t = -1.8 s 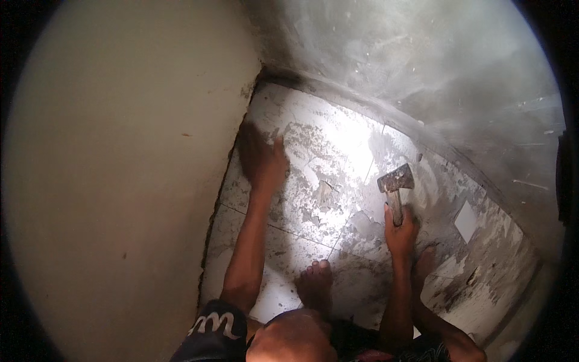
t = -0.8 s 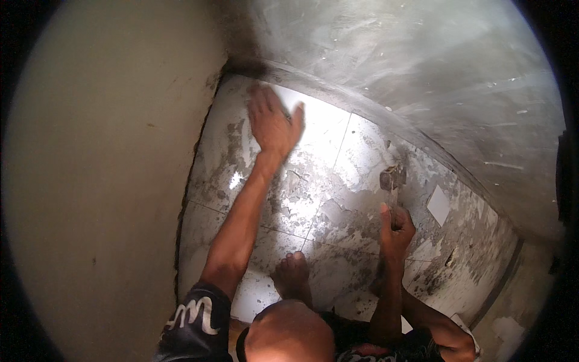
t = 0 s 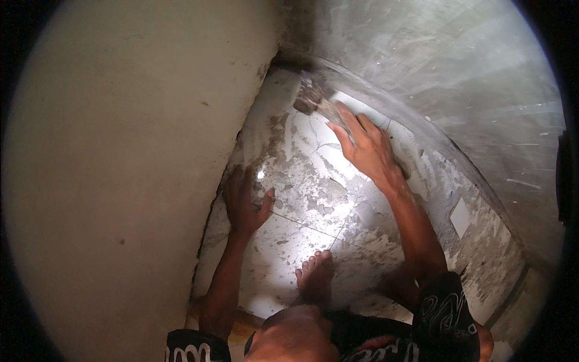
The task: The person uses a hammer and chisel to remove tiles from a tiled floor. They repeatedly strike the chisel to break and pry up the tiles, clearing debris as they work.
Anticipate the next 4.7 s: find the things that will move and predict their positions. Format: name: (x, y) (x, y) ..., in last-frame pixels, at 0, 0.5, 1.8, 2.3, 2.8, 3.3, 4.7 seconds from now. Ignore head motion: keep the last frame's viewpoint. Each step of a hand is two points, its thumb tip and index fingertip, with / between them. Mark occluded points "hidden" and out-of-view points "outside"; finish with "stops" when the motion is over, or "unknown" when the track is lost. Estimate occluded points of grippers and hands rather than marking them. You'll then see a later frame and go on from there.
hatchet with wooden handle: (330, 111) (312, 88) (328, 71) (312, 84) (319, 77) (311, 84) (309, 83)
right hand: (335, 129)/(338, 104) (308, 98)/(313, 76) (322, 82)/(334, 75) (305, 100)/(328, 88) (314, 87)/(331, 74) (306, 91)/(326, 83) (309, 93)/(329, 88)

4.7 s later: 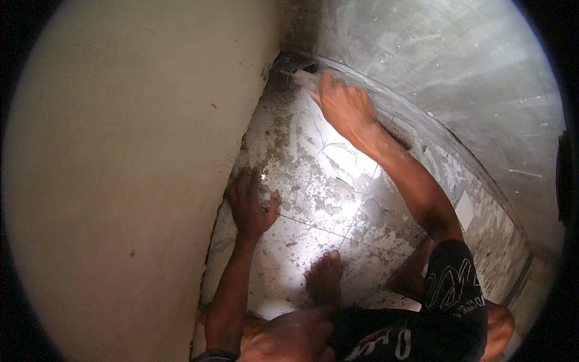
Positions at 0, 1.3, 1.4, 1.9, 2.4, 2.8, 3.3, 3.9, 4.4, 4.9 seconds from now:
hatchet with wooden handle: (311, 83) (305, 119) (324, 95) (341, 88) (335, 116) (346, 129) (377, 116) (349, 91) (339, 109) (343, 110)
right hand: (312, 94)/(332, 88) (320, 120)/(330, 115) (332, 104)/(348, 98) (346, 102)/(363, 98) (342, 122)/(360, 118) (359, 128)/(369, 126) (376, 121)/(393, 117) (349, 110)/(366, 102) (336, 117)/(353, 103) (344, 119)/(360, 106)

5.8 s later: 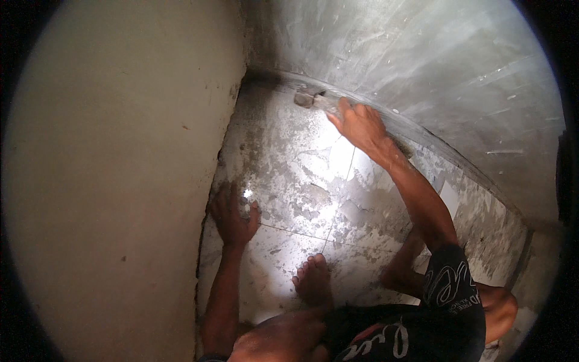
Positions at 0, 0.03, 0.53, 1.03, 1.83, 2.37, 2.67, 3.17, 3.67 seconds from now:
hatchet with wooden handle: (327, 105) (321, 109) (301, 113) (283, 112) (289, 111) (276, 103) (287, 87) (273, 100) (325, 151)
right hand: (330, 119)/(344, 108) (327, 123)/(341, 110) (305, 129)/(317, 113) (289, 125)/(304, 115) (291, 119)/(308, 110) (280, 114)/(293, 99) (287, 102)/(300, 90) (278, 110)/(291, 96) (317, 162)/(329, 149)

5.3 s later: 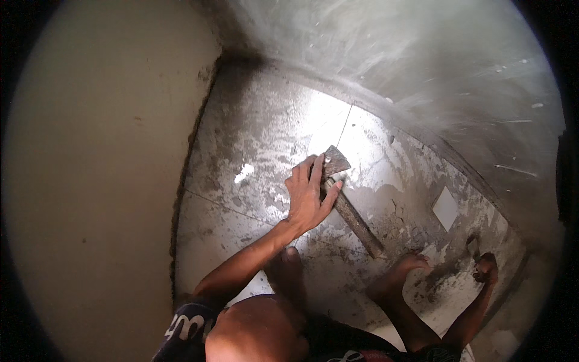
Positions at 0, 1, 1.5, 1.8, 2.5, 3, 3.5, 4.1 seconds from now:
narrow metal trowel: (475, 252) (242, 114) (233, 115) (238, 116) (227, 118) (227, 125) (234, 119) (239, 118)
left hand: (334, 186)/(317, 157) (232, 163)/(216, 144) (235, 163)/(216, 142) stops
right hand: (470, 266)/(472, 261) (344, 106)/(351, 92) (336, 100)/(340, 92) (333, 101)/(338, 89) (332, 98)/(338, 86) (334, 110)/(321, 90) (334, 103)/(323, 87) (341, 101)/(329, 84)

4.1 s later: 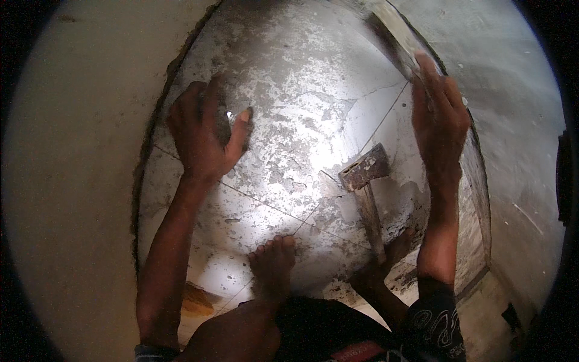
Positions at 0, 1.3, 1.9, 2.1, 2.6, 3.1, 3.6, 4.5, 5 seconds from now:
narrow metal trowel: (403, 38) (394, 21) (386, 18) (389, 24) (395, 16) (386, 20) (360, 1) (368, 8) outside
right hand: (414, 76)/(415, 51) (407, 64)/(407, 36) (402, 62)/(399, 32) (408, 67)/(408, 40) (404, 53)/(406, 30) (395, 54)/(398, 33) (371, 25)/(372, 5) (381, 31)/(383, 9) (369, 26)/(370, 2)

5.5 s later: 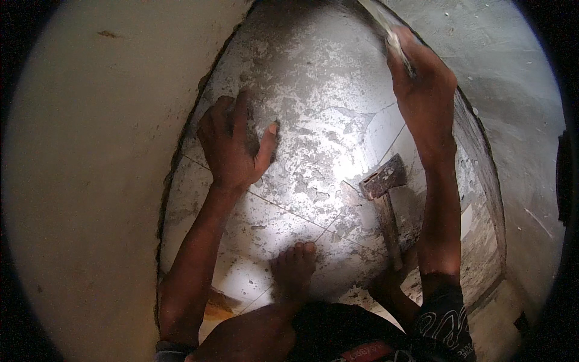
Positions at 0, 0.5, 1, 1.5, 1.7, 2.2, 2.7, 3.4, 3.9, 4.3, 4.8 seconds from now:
narrow metal trowel: (386, 26) (377, 23) (372, 17) (417, 54) (436, 69) (432, 69) (429, 64) (443, 82) (448, 79) (442, 80) (455, 105)
right hand: (383, 43)/(387, 26) (386, 41)/(387, 26) (377, 40)/(384, 23) (431, 96)/(437, 78) (435, 104)/(444, 88) (431, 100)/(443, 84) (434, 93)/(445, 77) (444, 116)/(455, 102) (449, 114)/(459, 98) (444, 114)/(457, 96) (454, 136)/(469, 119)

